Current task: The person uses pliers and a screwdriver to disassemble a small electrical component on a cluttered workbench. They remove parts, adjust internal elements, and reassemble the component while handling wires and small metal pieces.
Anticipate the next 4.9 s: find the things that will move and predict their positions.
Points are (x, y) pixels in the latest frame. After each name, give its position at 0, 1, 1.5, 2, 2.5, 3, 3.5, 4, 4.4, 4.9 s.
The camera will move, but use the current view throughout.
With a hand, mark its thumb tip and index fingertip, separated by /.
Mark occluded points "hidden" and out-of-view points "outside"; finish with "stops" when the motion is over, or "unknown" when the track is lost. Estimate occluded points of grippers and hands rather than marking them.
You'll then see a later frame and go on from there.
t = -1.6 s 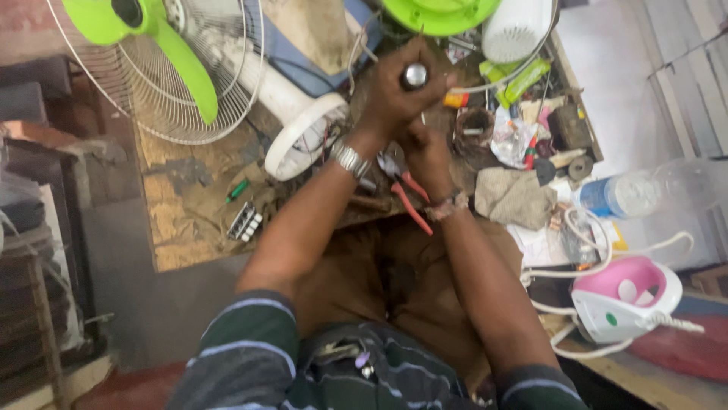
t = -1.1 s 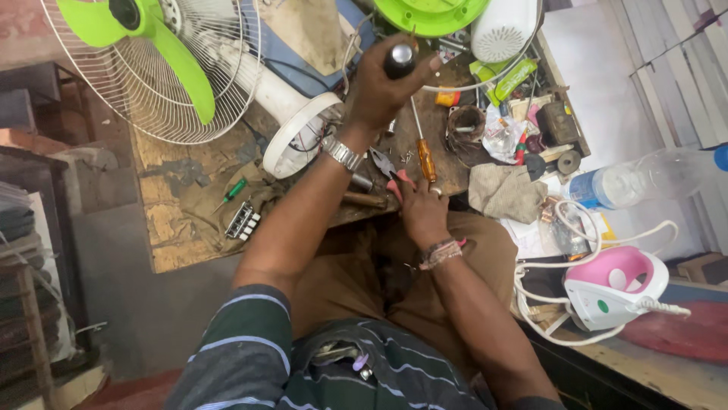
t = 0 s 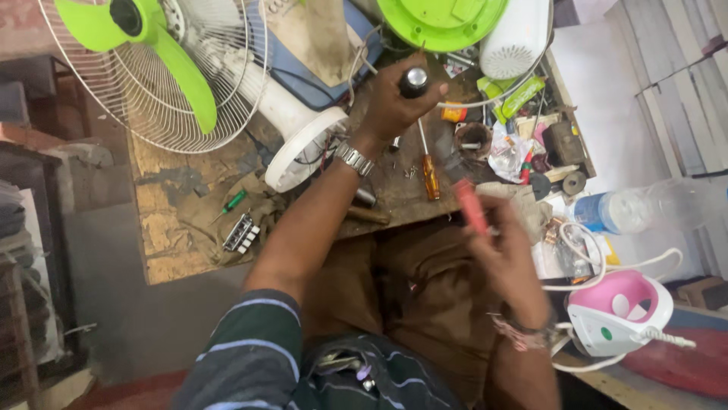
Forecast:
red-handled pliers: (462, 188) (448, 99) (434, 108) (424, 119) (465, 139) (463, 134) (459, 133) (456, 136) (503, 135) (456, 127)
black-handled screwdriver with metal cap: (414, 80) (412, 92) (407, 107) (402, 118) (395, 114) stops
left hand: (445, 87)/(424, 91) (442, 102)/(431, 97) (440, 116)/(434, 98) (430, 130)/(428, 114) (424, 117)/(411, 122) (421, 120)/(406, 123) (419, 122)/(403, 123) (418, 119)/(408, 120) (420, 115)/(410, 109) (422, 118)/(414, 109)
right hand: (465, 227)/(471, 191) (471, 142)/(478, 76) (459, 154)/(461, 85) (437, 150)/(446, 102) (450, 175)/(481, 135) (440, 173)/(473, 134) (438, 172)/(470, 133) (438, 175)/(467, 135) (481, 165)/(528, 124) (468, 168)/(494, 121)

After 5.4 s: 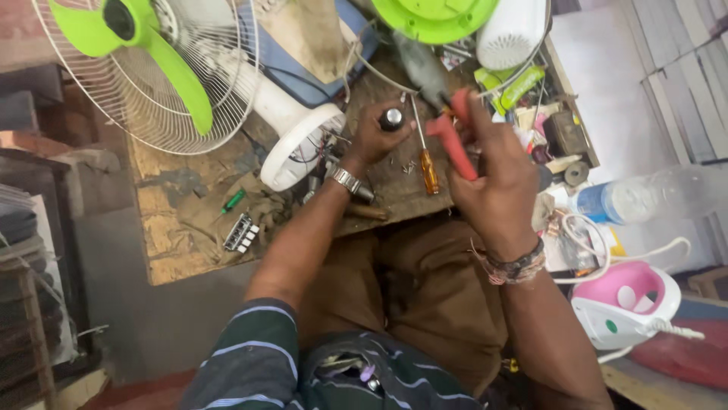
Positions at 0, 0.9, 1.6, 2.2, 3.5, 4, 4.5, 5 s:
red-handled pliers: (444, 114) (474, 136) (437, 148) (439, 132) stops
black-handled screwdriver with metal cap: (391, 118) (427, 184) (435, 173) (442, 163) hidden hidden hidden hidden
tiny metal pin: hidden hidden hidden hidden (383, 139) (392, 134) (389, 141) (383, 158)
left hand: (420, 120)/(411, 112) (425, 181)/(442, 175) (346, 185)/(358, 162) (336, 161)/(346, 147) (374, 158)/(372, 144) (388, 139)/(389, 128) (384, 139)/(388, 131) (377, 166)/(372, 162)
right hand: (455, 149)/(477, 99) (446, 175)/(472, 138) (440, 182)/(457, 138) (361, 178)/(342, 170) (393, 145)/(390, 138) (396, 146)/(395, 138) (390, 148)/(392, 140) (389, 161)/(388, 156)

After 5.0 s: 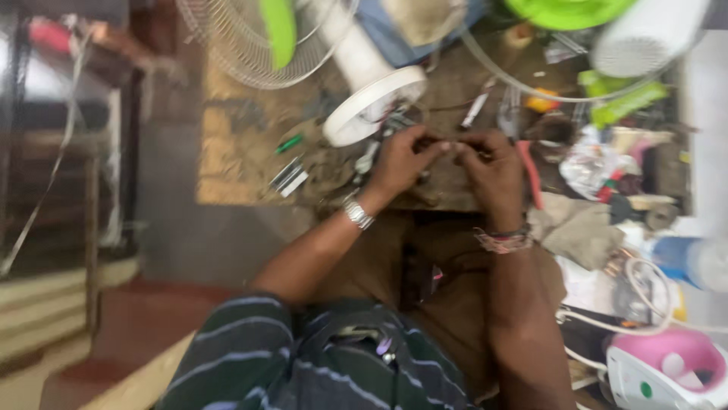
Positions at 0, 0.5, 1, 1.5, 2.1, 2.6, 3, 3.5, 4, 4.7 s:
loose push-button switch block: (289, 178) (293, 171) (309, 167) (465, 106) (470, 97) (472, 99) (472, 98) (473, 97) (468, 92) (379, 175)
tiny metal pin: (452, 142) (470, 134) (475, 131) (501, 121) (491, 120) (483, 123) (485, 121) (486, 122) (480, 124) (482, 130)
left hand: (443, 149)/(438, 143) (300, 183)/(281, 156) (315, 189)/(300, 155) (455, 107)/(448, 93) (457, 93)/(457, 80) (459, 94)/(459, 79) (466, 101)/(464, 73) (468, 103)/(464, 67) (461, 89)/(456, 62) (387, 172)/(389, 154)
right hand: (458, 147)/(458, 141) (474, 138)/(472, 133) (476, 137)/(475, 131) (502, 128)/(502, 119) (493, 126)/(491, 120) (483, 127)/(481, 124) (487, 126)/(486, 121) (487, 125)/(486, 119) (482, 127)/(481, 122) (483, 136)/(483, 132)

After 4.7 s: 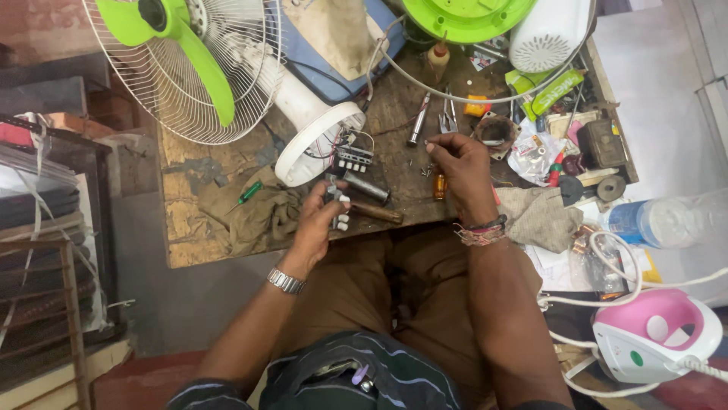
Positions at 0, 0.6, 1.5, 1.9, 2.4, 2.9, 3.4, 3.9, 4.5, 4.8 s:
loose push-button switch block: (338, 205) (338, 194) (331, 162) (342, 175) (340, 176) (337, 179) (335, 180) (337, 180) (323, 179) (341, 194)
wired push-button switch block: (354, 158) (354, 158) (361, 159) (365, 151) (367, 149) (372, 145) (371, 145) (368, 150) (373, 158) (376, 144)
left hand: (347, 200)/(346, 182) (354, 173)/(327, 135) (346, 154)/(339, 152) (344, 142)/(345, 132) (343, 143)/(345, 143) (344, 145)/(348, 148) (342, 146)/(348, 148) (345, 146)/(352, 147) (340, 171)/(322, 145) (344, 165)/(348, 159)
right hand: (428, 148)/(428, 144) (424, 150)/(423, 148) (415, 153)/(415, 151) (410, 148)/(407, 146) (408, 145)/(404, 143) (410, 141)/(407, 138) (411, 140)/(408, 138) (393, 151)/(390, 145) (398, 154)/(394, 151) (404, 145)/(400, 141)

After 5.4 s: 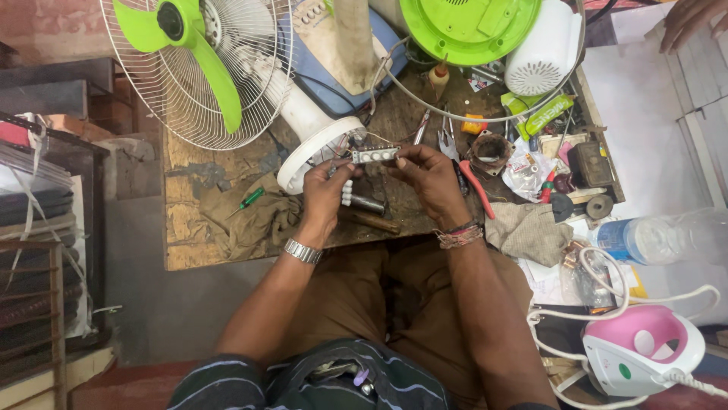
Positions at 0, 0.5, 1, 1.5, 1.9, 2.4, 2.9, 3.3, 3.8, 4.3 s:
loose push-button switch block: (346, 192) (338, 190) (335, 190) (333, 192) (330, 191) (331, 193) (334, 194) (336, 193) (335, 210) (382, 151)
wired push-button switch block: (374, 155) (366, 152) (366, 155) (365, 157) (362, 161) (363, 166) (367, 163) (371, 165) (356, 179) hidden
left hand: (351, 161)/(357, 157) (340, 161)/(345, 157) (340, 160)/(346, 155) (342, 159)/(345, 155) (339, 159)/(341, 153) (340, 159)/(342, 154) (343, 160)/(345, 157) (345, 163)/(349, 160) (332, 177)/(343, 182) (371, 127)/(381, 116)
right hand: (400, 161)/(397, 154) (407, 159)/(407, 157) (395, 152)/(395, 149) (394, 153)/(393, 149) (392, 158)/(389, 152) (393, 166)/(393, 162) (395, 167)/(394, 163) (398, 165)/(399, 159) (411, 161)/(413, 155) (419, 165)/(412, 162)

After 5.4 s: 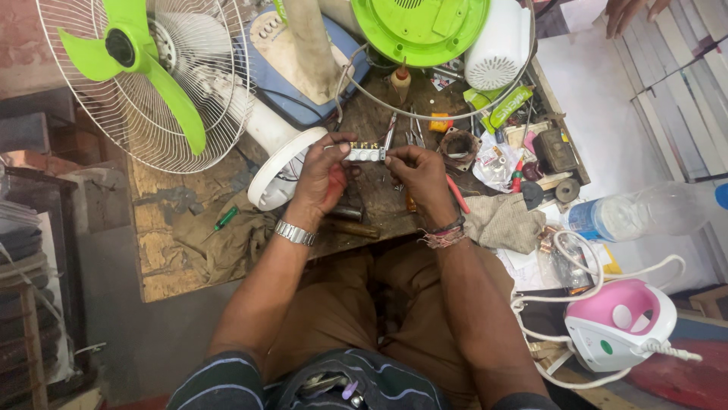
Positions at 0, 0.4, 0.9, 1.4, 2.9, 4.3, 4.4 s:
loose push-button switch block: (364, 151) (363, 152) (364, 161) (363, 164) (367, 183) (346, 184) (342, 182)
left hand: (346, 143)/(353, 134) (349, 145)/(353, 135) (353, 157)/(354, 142) (357, 173)/(361, 164) (372, 193)/(380, 173) (347, 177)/(347, 176) (343, 173)/(341, 173)
right hand: (388, 159)/(387, 157) (388, 160)/(387, 160) (390, 164)/(388, 156) (392, 167)/(387, 153) (400, 169)/(391, 161) (386, 177)/(377, 179) (382, 183)/(380, 181)

